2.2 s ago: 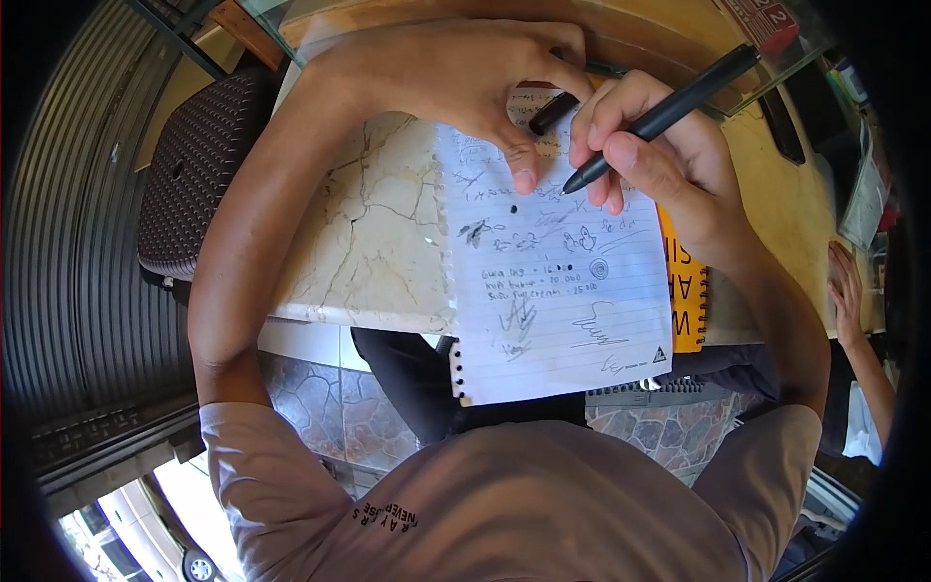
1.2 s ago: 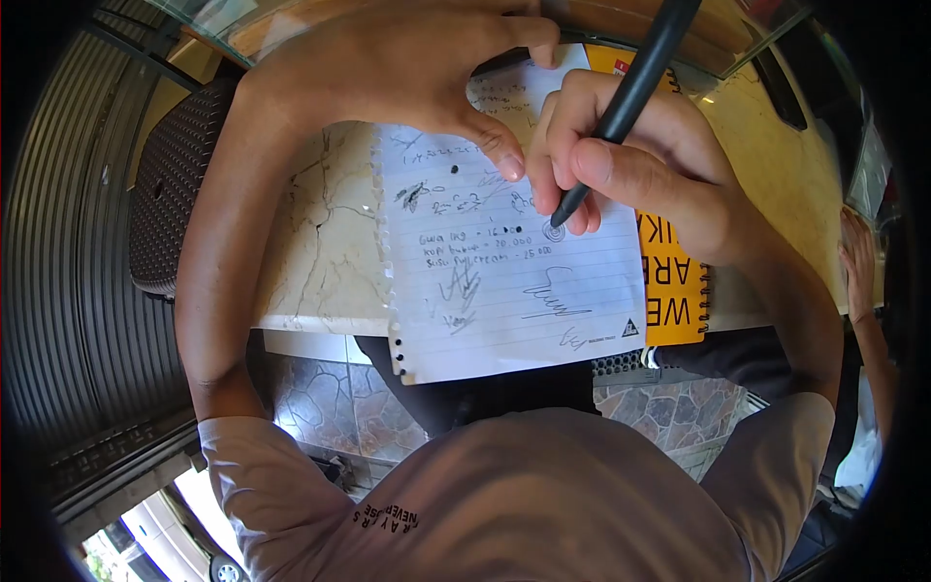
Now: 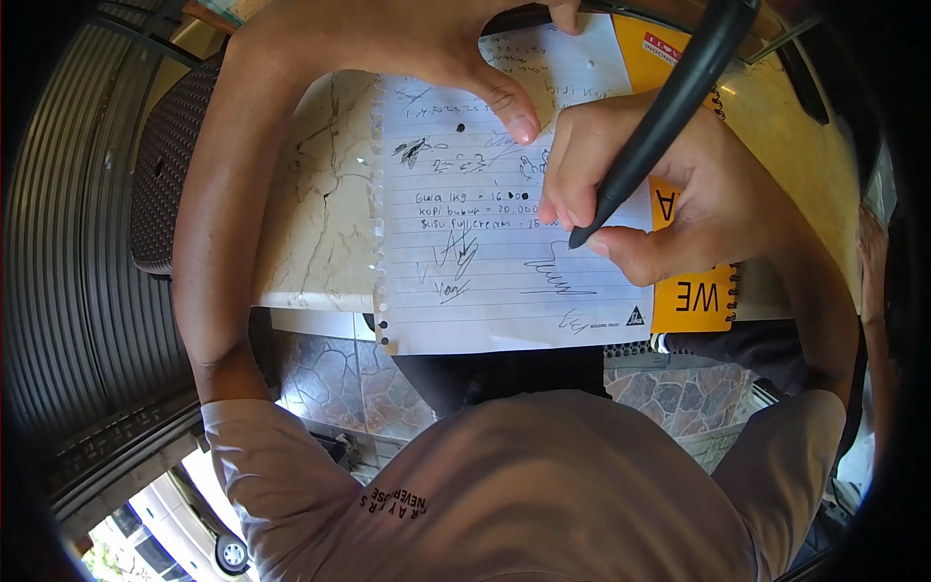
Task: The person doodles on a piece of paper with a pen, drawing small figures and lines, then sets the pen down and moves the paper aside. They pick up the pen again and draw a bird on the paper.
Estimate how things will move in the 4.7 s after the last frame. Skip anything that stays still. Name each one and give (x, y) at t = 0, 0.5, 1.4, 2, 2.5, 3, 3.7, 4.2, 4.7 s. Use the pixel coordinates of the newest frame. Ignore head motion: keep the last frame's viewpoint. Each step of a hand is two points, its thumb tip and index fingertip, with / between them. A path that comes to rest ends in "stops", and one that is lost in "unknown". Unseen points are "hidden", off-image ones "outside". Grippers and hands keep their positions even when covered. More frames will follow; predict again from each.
black pen: (665, 121) (676, 139) (674, 133) (683, 106) (680, 135) (673, 147) (676, 154) (677, 138) (679, 136)
right hand: (603, 250)/(590, 231) (602, 252)/(587, 240) (605, 249)/(593, 241) (617, 221)/(595, 187) (604, 240)/(579, 212) (605, 246)/(584, 232) (605, 264)/(590, 245) (606, 261)/(601, 243) (621, 254)/(612, 227)

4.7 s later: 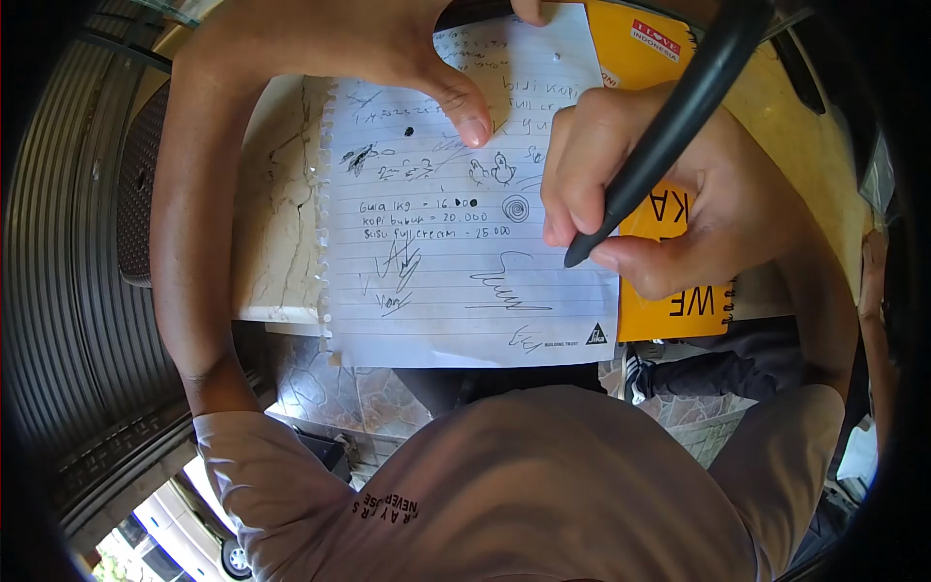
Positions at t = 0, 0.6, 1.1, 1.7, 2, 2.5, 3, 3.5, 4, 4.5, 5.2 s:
black pen: (669, 134) (673, 142) (674, 151) (670, 158) (666, 165) (665, 169) (666, 176) (663, 181) stops
left hand: (480, 134)/(524, 13) (478, 138)/(521, 16) (482, 139)/(527, 15) (476, 141)/(526, 22) (474, 144)/(526, 24) (478, 145)/(529, 21) (468, 138)/(531, 17) (461, 139)/(534, 20) (459, 142)/(527, 29) (463, 141)/(532, 26) (463, 139)/(537, 28)
right hand: (605, 263)/(595, 237) (598, 272)/(600, 248) (599, 280)/(598, 260) (596, 264)/(595, 246) (595, 263)/(591, 245) (604, 266)/(604, 248) (603, 268)/(601, 252) (590, 275)/(586, 257) (582, 280)/(577, 258) (590, 279)/(579, 256) (596, 269)/(590, 258)

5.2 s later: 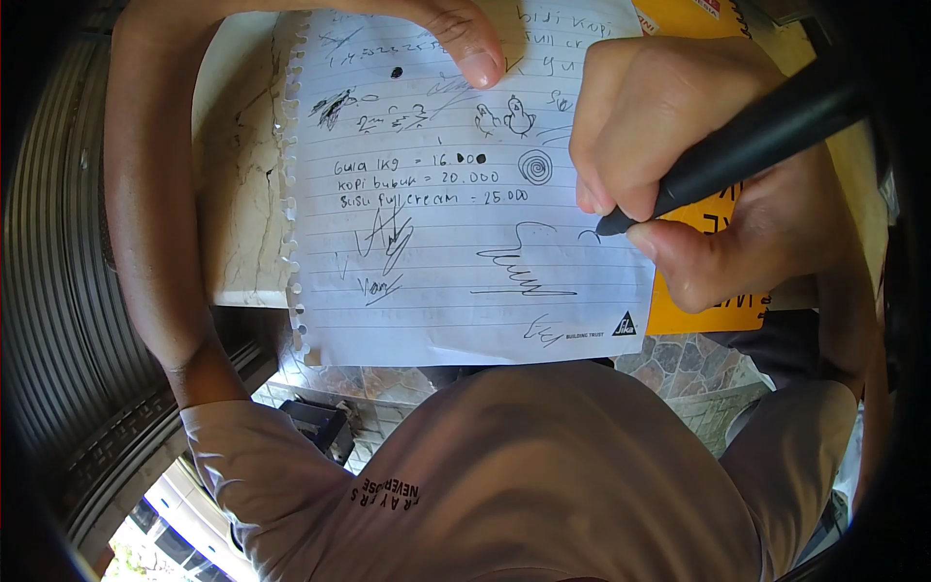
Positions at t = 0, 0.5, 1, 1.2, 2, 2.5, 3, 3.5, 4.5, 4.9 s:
black pen: (732, 151) (733, 156) (727, 154) (724, 154) (718, 128) (730, 140) (729, 156) (726, 148) (718, 157) (700, 108)
right hand: (638, 247)/(639, 235) (640, 256)/(645, 239) (631, 241)/(642, 219) (639, 236)/(646, 211) (642, 262)/(626, 225) (633, 254)/(643, 225) (637, 248)/(631, 237) (627, 253)/(621, 227) (612, 259)/(612, 243) (627, 253)/(626, 214)

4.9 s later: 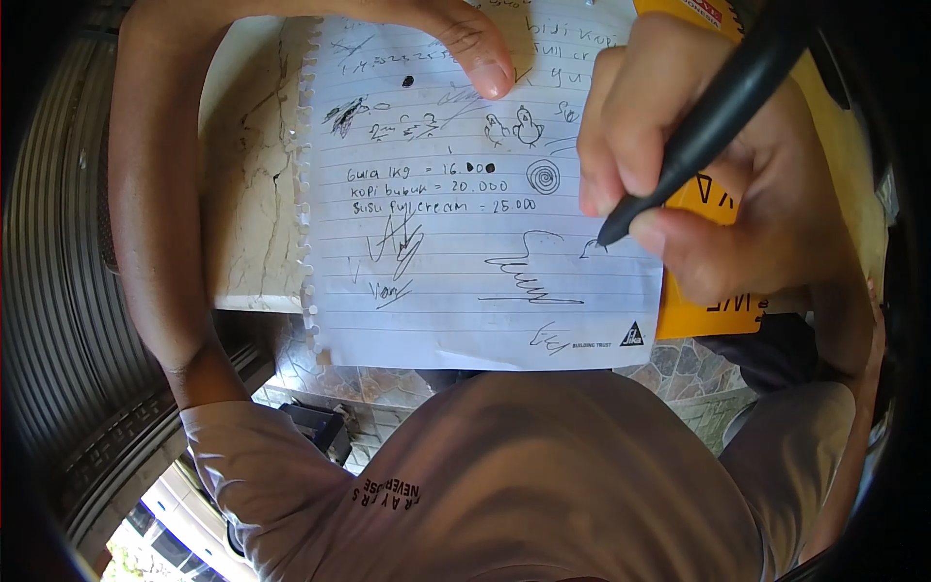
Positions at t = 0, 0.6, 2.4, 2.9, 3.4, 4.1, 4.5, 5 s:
black pen: (707, 127) (738, 131) (703, 163) (696, 164) (696, 117) (728, 123) (721, 127) (723, 160)
lined paper sheet with doodles: (479, 166) (479, 166) hidden hidden hidden (437, 158) stops
left hand: (475, 89)/outside (511, 105)/outside unknown
right hand: (635, 262)/(637, 226) (691, 231)/(674, 188) (639, 267)/(601, 203) (620, 240)/(621, 205) (631, 215)/(633, 148) (633, 249)/(635, 197) (622, 244)/(623, 197) (617, 254)/(614, 224)

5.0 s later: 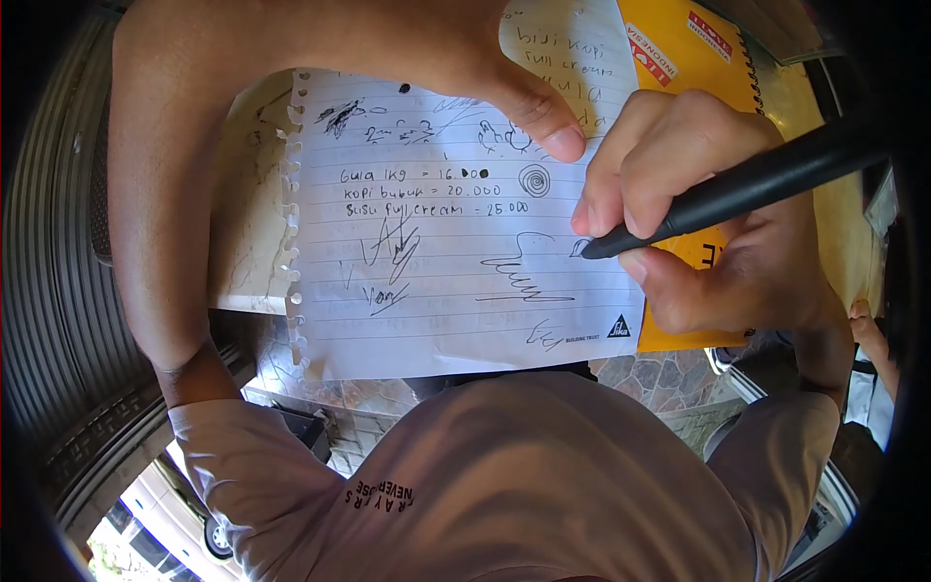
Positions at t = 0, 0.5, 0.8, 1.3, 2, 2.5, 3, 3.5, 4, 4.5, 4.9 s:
black pen: (735, 192) (718, 164) (726, 184) (729, 197) (740, 204) (735, 209) (753, 196) (764, 193) (750, 132) (742, 143) (735, 158)
left hand: (555, 143)/outside (556, 143)/outside (556, 129)/outside (588, 136)/outside (567, 129)/outside (548, 138)/outside (562, 136)/outside (555, 137)/outside (591, 134)/outside (577, 132)/outside (584, 142)/outside
right hand: (632, 271)/(640, 245) (643, 259)/(646, 210) (641, 267)/(641, 231) (636, 267)/(640, 239) (650, 283)/(657, 243) (640, 275)/(646, 247) (640, 288)/(650, 247) (642, 291)/(652, 253) (654, 252)/(665, 196) (642, 253)/(659, 200) (638, 255)/(656, 213)

